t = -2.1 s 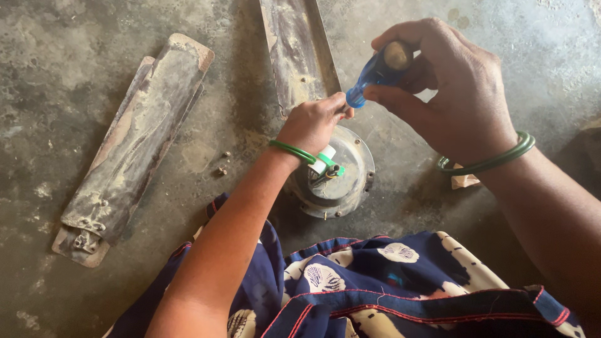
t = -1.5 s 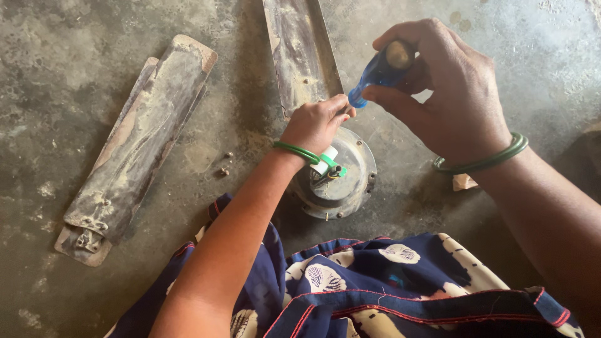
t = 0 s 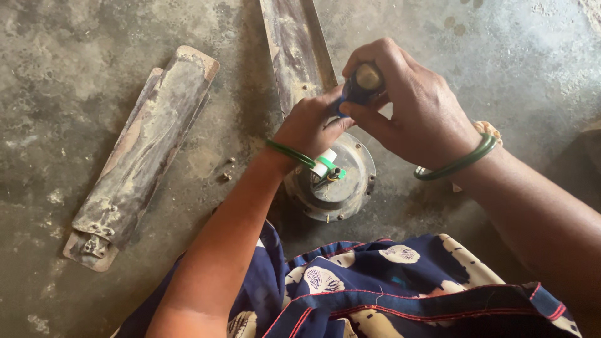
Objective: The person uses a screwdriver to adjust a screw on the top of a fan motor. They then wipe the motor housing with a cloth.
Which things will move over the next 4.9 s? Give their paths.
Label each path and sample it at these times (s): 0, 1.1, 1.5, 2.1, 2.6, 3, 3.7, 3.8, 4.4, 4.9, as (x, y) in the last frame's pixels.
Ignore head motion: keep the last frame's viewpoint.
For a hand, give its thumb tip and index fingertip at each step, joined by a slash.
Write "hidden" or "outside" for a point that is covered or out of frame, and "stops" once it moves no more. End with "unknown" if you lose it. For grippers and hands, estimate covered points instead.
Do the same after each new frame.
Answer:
blue-handled screwdriver: (355, 93) (350, 111) (351, 116) (351, 118) (350, 118) (350, 118) (348, 115) (349, 117) (356, 121) (360, 109)
left hand: (355, 122)/(359, 80) (369, 122)/(368, 103) (369, 129)/(368, 109) (369, 128)/(366, 110) (369, 131)/(367, 113) (369, 130)/(366, 113) (371, 126)/(369, 106) (370, 126)/(366, 108) (378, 120)/(370, 97) (295, 129)/(284, 129)
right hand: (348, 110)/(357, 68) (345, 66)/(346, 76) (350, 71)/(351, 80) (347, 74)/(348, 83) (345, 75)/(349, 82) (346, 76)/(350, 84) (350, 70)/(347, 72) (350, 65)/(344, 73) (357, 64)/(350, 89) (370, 43)/(354, 68)

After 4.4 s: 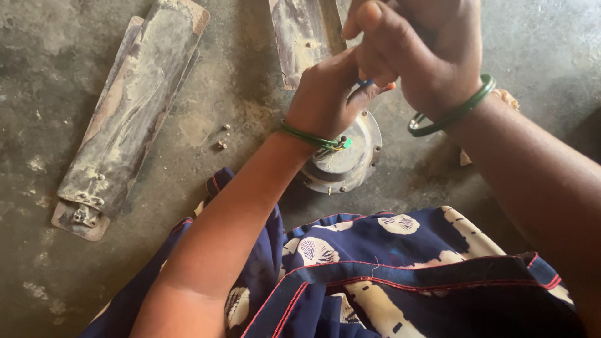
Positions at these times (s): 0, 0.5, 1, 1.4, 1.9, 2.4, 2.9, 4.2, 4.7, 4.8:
blue-handled screwdriver: (365, 82) (369, 69) (362, 67) (355, 65) (364, 58) (370, 53) (369, 69) (370, 63) (364, 58) (363, 58)
left hand: (387, 85)/(379, 58) (294, 98)/(282, 98) (300, 120)/(296, 110) (303, 117)/(296, 106) (361, 83)/(371, 65) (371, 76)/(368, 34) (375, 87)/(363, 70) (382, 76)/(375, 44) (374, 74)/(368, 38) (375, 72)/(372, 37)
right hand: (371, 8)/(360, 44) outside/(365, 18) (330, 52)/(337, 81) (295, 92)/(319, 101) (341, 13)/(351, 52) (373, 2)/(359, 29) (338, 22)/(335, 33) outside/(356, 23) (377, 1)/(365, 24) outside/(370, 24)

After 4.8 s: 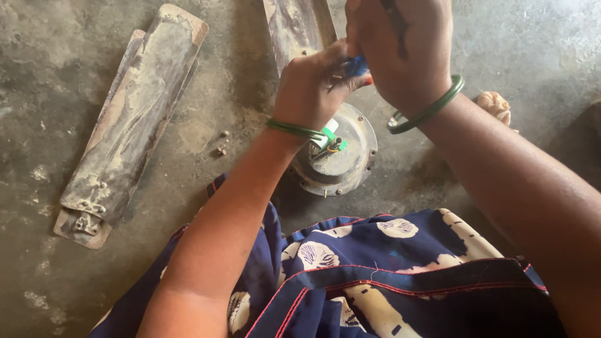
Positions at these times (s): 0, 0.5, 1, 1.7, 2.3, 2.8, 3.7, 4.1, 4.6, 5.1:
blue-handled screwdriver: (356, 66) (354, 68) (335, 92) (336, 83) (344, 88) (348, 79) (344, 75) (339, 74) (354, 80) (355, 69)
left hand: (370, 78)/(365, 45) (367, 81)/(360, 37) (355, 92)/(348, 87) (359, 86)/(350, 83) (367, 88)/(355, 86) (366, 86)/(354, 81) (360, 86)/(354, 71) (351, 83)/(343, 74) (361, 84)/(355, 71) (355, 98)/(356, 79)
right hand: (372, 7)/(362, 33) outside/(347, 11) (320, 45)/(300, 55) (323, 35)/(304, 37) (339, 38)/(313, 47) (337, 5)/(320, 16) (348, 12)/(322, 9) (350, 13)/(318, 17) (348, 20)/(321, 28) (331, 64)/(312, 70)

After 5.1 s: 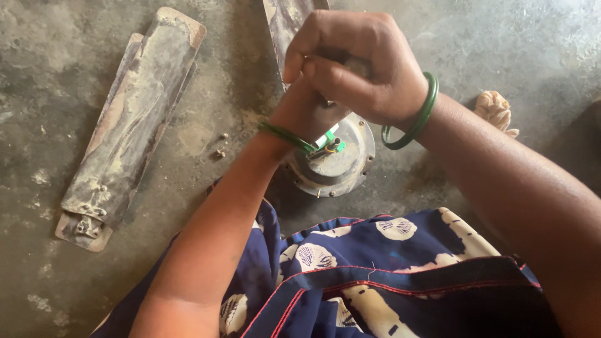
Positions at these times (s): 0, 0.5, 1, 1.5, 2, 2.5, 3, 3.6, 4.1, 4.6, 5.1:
blue-handled screwdriver: (352, 69) (351, 64) (346, 78) (346, 71) (320, 77) (333, 90) (336, 82) (339, 73) (350, 76) (348, 72) (339, 73)
left hand: (352, 98)/(354, 79) (355, 98)/(353, 88) (360, 98)/(356, 82) (357, 80)/(353, 72) (351, 83)/(351, 65) (360, 96)/(362, 84) (365, 92)/(361, 76) (359, 79)/(356, 63) (364, 83)/(359, 59) (362, 79)/(354, 75) (359, 80)/(350, 68)
right hand: (328, 65)/(309, 70) (319, 53)/(301, 52) (303, 82)/(287, 80) (300, 55)/(310, 51) (272, 83)/(271, 81) (301, 90)/(277, 94) (320, 52)/(290, 40) (287, 67)/(277, 59) (306, 67)/(291, 58) (315, 54)/(299, 49) (307, 43)/(285, 35)

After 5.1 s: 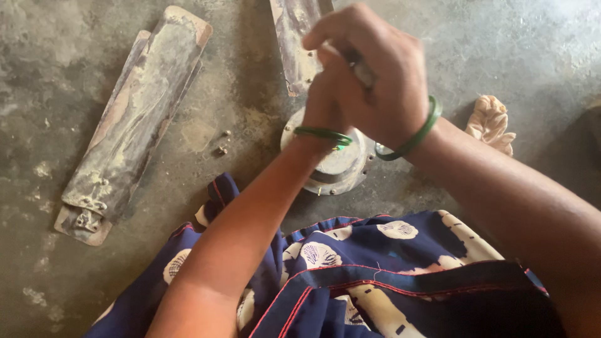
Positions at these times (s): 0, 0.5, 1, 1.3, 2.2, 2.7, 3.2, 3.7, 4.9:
blue-handled screwdriver: (361, 71) (358, 75) (363, 74) (372, 96) (371, 66) (370, 75) (373, 84) (365, 88) (360, 169)
left hand: (369, 81)/(360, 69) (366, 79)/(363, 63) (379, 88)/(376, 71) (381, 104)/(388, 88) (370, 80)/(367, 66) (342, 72)/(354, 65) (331, 63)/(339, 56) (351, 87)/(364, 50) (316, 221)/(306, 189)
right hand: (331, 41)/(310, 31) (331, 56)/(319, 51) (332, 62)/(316, 56) (337, 102)/(314, 106) (342, 59)/(319, 56) (342, 70)/(326, 66) (335, 95)/(331, 68) (332, 104)/(329, 91) (345, 159)/(358, 141)

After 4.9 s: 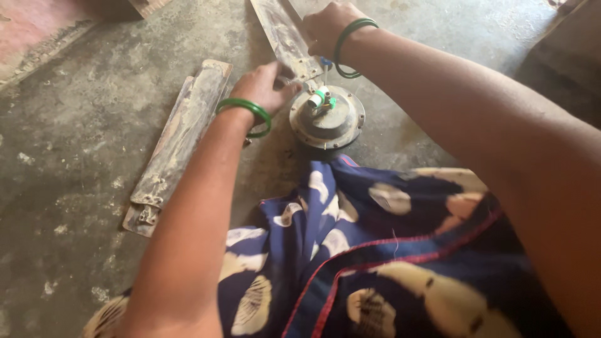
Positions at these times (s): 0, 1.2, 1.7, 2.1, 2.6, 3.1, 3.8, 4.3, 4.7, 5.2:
blue-handled screwdriver: (325, 62) outside outside outside outside outside outside outside outside outside
left hand: (298, 87)/(289, 77) (317, 25)/(316, 13) (307, 24)/(304, 15) (309, 18)/outside (303, 16)/outside (308, 26)/(303, 15) (307, 28)/(306, 6) (310, 25)/(304, 4) (311, 25)/(306, 9) (314, 20)/outside
right hand: (310, 53)/(314, 40) outside outside outside outside (294, 9)/outside (298, 5)/outside (296, 12)/outside stops

